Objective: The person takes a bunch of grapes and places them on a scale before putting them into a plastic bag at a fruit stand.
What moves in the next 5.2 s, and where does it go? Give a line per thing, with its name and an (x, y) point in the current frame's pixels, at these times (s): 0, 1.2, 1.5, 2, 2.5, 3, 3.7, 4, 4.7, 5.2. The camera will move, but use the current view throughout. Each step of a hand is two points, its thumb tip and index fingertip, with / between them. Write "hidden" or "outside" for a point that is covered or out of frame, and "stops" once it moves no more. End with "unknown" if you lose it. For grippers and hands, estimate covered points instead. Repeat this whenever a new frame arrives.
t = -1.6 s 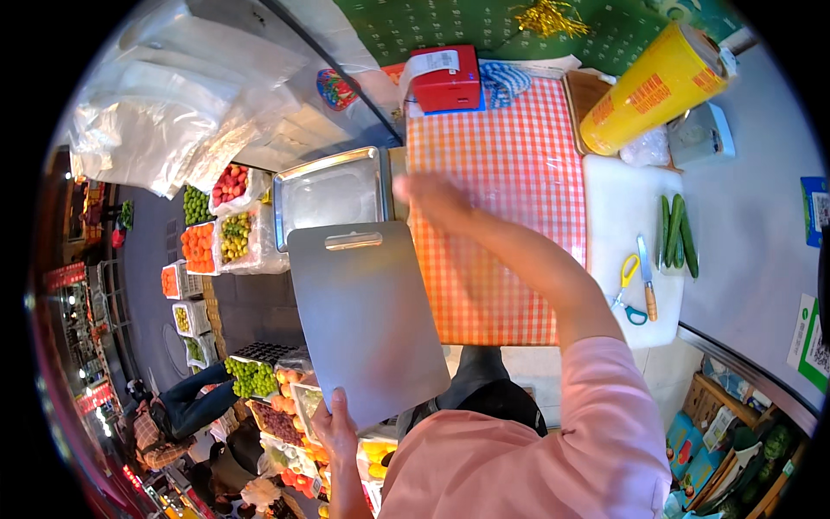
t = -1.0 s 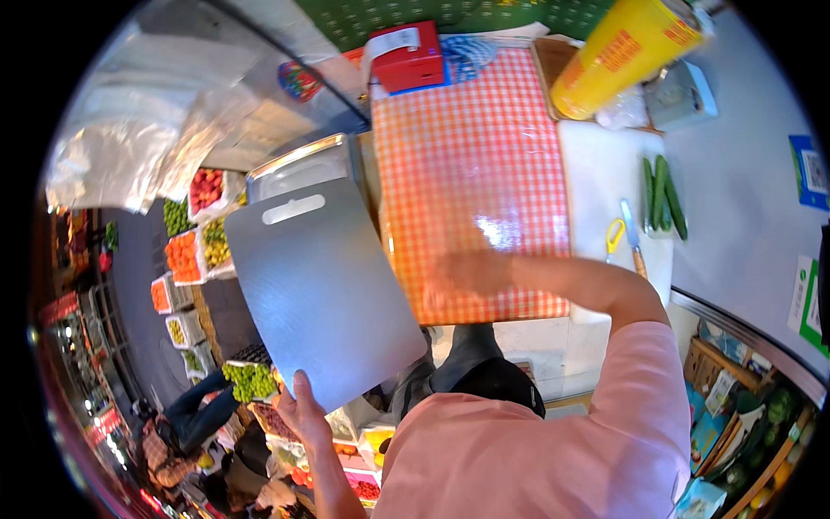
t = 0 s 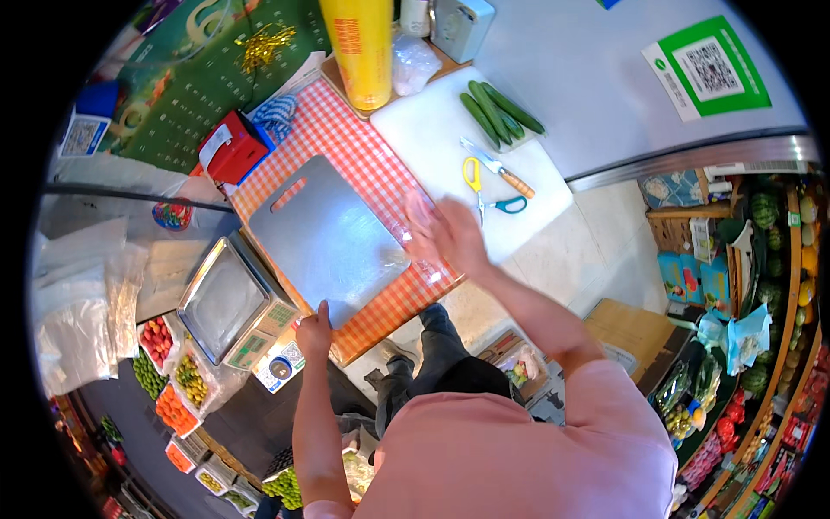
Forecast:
pink cloth: (421, 231) (413, 215) (416, 218) (419, 224) stops
wooden-handled knife: (499, 169) (434, 253) (457, 287) (491, 4) outside (407, 19) (414, 24) outside hidden hidden
left hand: (322, 306)/(322, 322) (430, 240)/(426, 236) (429, 244)/(423, 240) (379, 316)/(374, 303) (340, 379)/(335, 373) (349, 362)/(347, 359) (355, 356)/(354, 354) (350, 371)/(350, 371) (351, 354)/(350, 351) (367, 320)/(366, 317)
right hand: (452, 223)/(451, 204) (445, 268)/(442, 247) (473, 310)/(471, 288) (531, 29)/(530, 14) outside (516, 137)/(520, 146) (408, 43)/(420, 41) outside (444, 89)/(449, 91) (504, 212)/(505, 201)

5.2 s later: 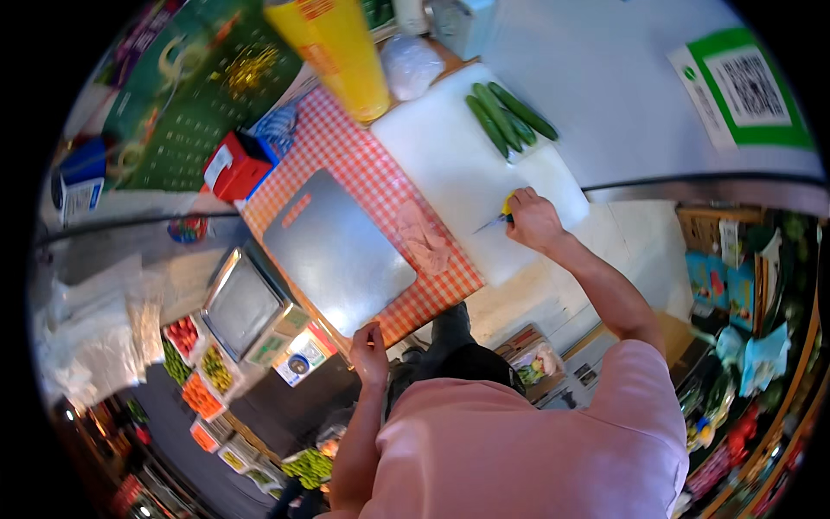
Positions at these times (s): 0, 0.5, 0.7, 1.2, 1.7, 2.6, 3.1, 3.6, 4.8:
yellow and teal scissors: (503, 214) (589, 309) (589, 388) (634, 391) (703, 355) stops
left hand: (375, 331)/(375, 327) (402, 322)/(402, 316) (413, 323)/(412, 321) (411, 328)/(406, 330) (488, 307)/(478, 300) (615, 223)/(610, 222) (741, 196)/(738, 195) (780, 237)/(782, 228) (744, 256)/(739, 261)
right hand: (512, 223)/(513, 211) (579, 309)/(574, 309) (585, 382)/(583, 384) (637, 387)/(636, 385) (703, 362)/(701, 366) (708, 271)/(705, 270) (724, 287)/(720, 289) (726, 290)/(721, 292) (730, 258)/(724, 259)

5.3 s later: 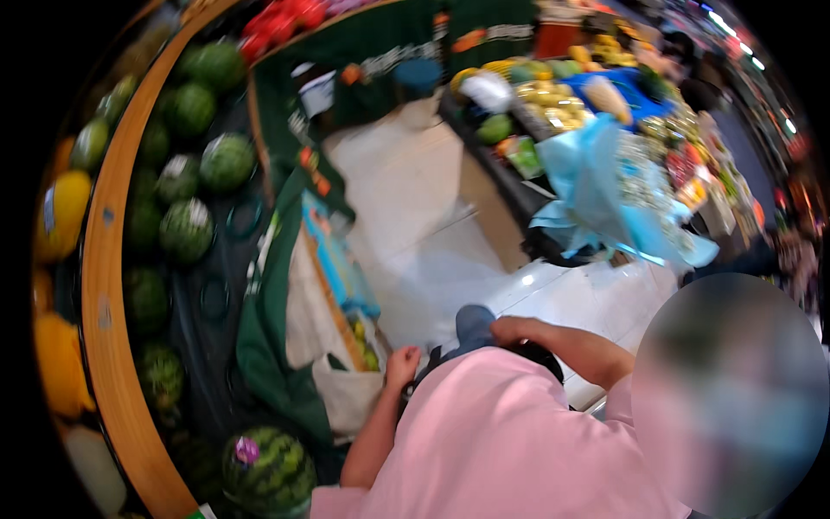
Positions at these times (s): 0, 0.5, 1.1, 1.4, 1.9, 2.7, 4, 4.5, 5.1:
left hand: (418, 350)/(417, 349) (393, 343)/(395, 352) (387, 307)/(386, 311) (398, 309)/(394, 309) (499, 300)/(496, 300) (674, 227)/(670, 229) (705, 227)/(700, 228) (708, 230)/(703, 230) (708, 234)/(702, 235)
right hand: (499, 345)/(504, 343) (409, 267)/(412, 267) (496, 280)/(499, 283) (557, 319)/(558, 321) (649, 322)/(644, 326) (740, 327)/(737, 329) (743, 317)/(747, 317) (743, 316)/(748, 316) (748, 309)/(751, 311)

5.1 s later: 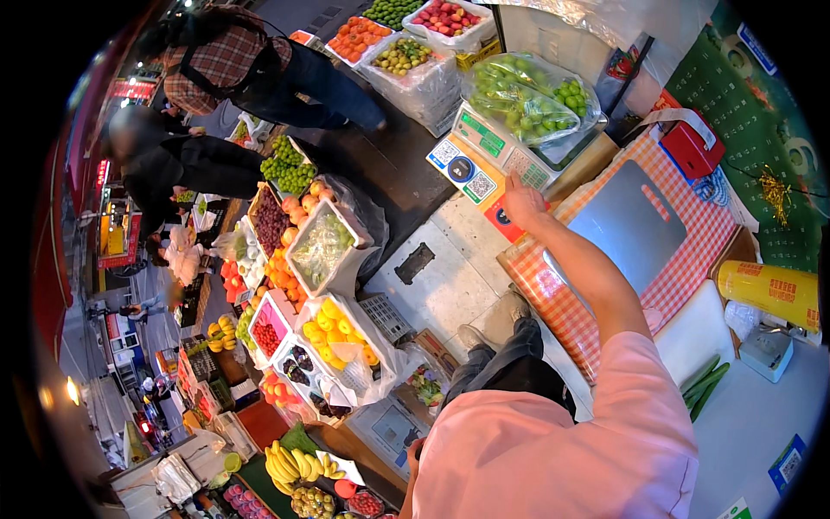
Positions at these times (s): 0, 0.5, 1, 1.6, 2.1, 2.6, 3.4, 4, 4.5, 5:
pink cloth: (639, 326) (639, 326) hidden hidden hidden hidden hidden (630, 307) (630, 271) (570, 247)
left hand: (425, 443)/(428, 442) (430, 446)/(434, 446) (448, 429)/(451, 431) (444, 420)/(445, 424) (415, 396)/(420, 397) (423, 397)/(429, 397) (456, 437)/(463, 437) (456, 440)/(463, 440) (445, 433)/(450, 433) (453, 431)/(455, 430)
right hand: (511, 204)/(511, 179) (499, 242)/(509, 238) (501, 241)/(510, 242) (514, 232)/(523, 234) (515, 233)/(525, 235) (517, 237)/(525, 239) (534, 255)/(532, 240) (625, 297)/(641, 281) (615, 271)/(628, 257) (566, 259)/(565, 237)

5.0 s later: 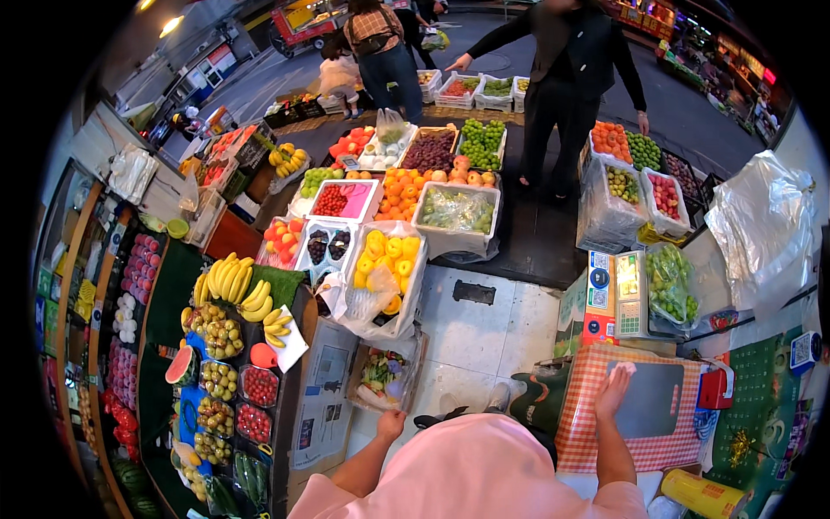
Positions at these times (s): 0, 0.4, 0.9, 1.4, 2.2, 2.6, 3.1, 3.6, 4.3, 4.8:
pink cloth: (621, 375) (621, 389) (642, 401) stops
clear bag full of green grapes: (670, 284) (670, 284) (670, 284) (670, 284) (670, 284) (670, 284) (670, 284) (672, 282) (654, 228) (591, 221)
left hand: (404, 413)/(401, 414) (405, 416)/(404, 419) (401, 363)/(400, 370) (412, 277)/(411, 283) (410, 253)/(406, 257) (436, 229)/(434, 232) (523, 238)/(519, 240) (556, 253)/(552, 257) (631, 211)/(630, 218) (580, 202)/(587, 209)
right hand: (609, 380)/(620, 368) (613, 406)/(620, 393) (610, 351)/(622, 339) (658, 326)/(665, 328) (551, 178)/(550, 179) (565, 183)/(567, 186) (668, 327)/(681, 337) (687, 308)/(687, 312) (683, 216)/(680, 223) (579, 202)/(582, 205)

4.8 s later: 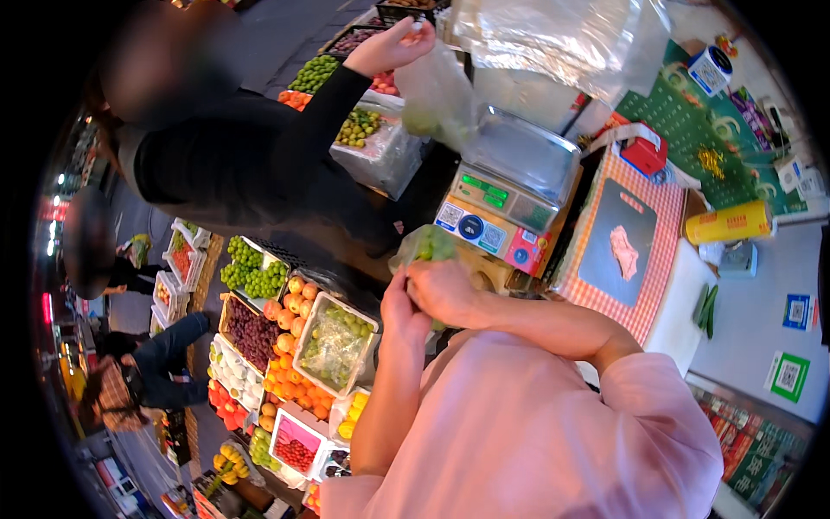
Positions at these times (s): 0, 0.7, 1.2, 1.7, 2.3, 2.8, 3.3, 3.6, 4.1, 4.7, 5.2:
clear bag full of green grapes: (427, 250) (384, 306) (393, 316) (395, 320) (398, 318) (443, 296) (504, 273) (560, 256) (607, 263) (611, 259) (608, 276)
left hand: (403, 265)/(415, 259) (348, 319)/(360, 324) (357, 328)/(365, 336) (359, 336)/(366, 344) (363, 331)/(372, 340) (414, 299)/(419, 306) (500, 275)/(491, 270) (587, 192)/(581, 181) (535, 72)/(536, 64) (516, 56)/(522, 51) (525, 58)/(534, 53)
right hand: (414, 286)/(417, 279) (532, 216)/(545, 223) (536, 210)/(549, 221) (516, 206)/(555, 222) (510, 230)/(544, 232) (432, 308)/(437, 318) (498, 262)/(479, 280) (568, 235)/(548, 249) (622, 257)/(609, 264) (631, 265)/(618, 263) (630, 279)/(618, 275)

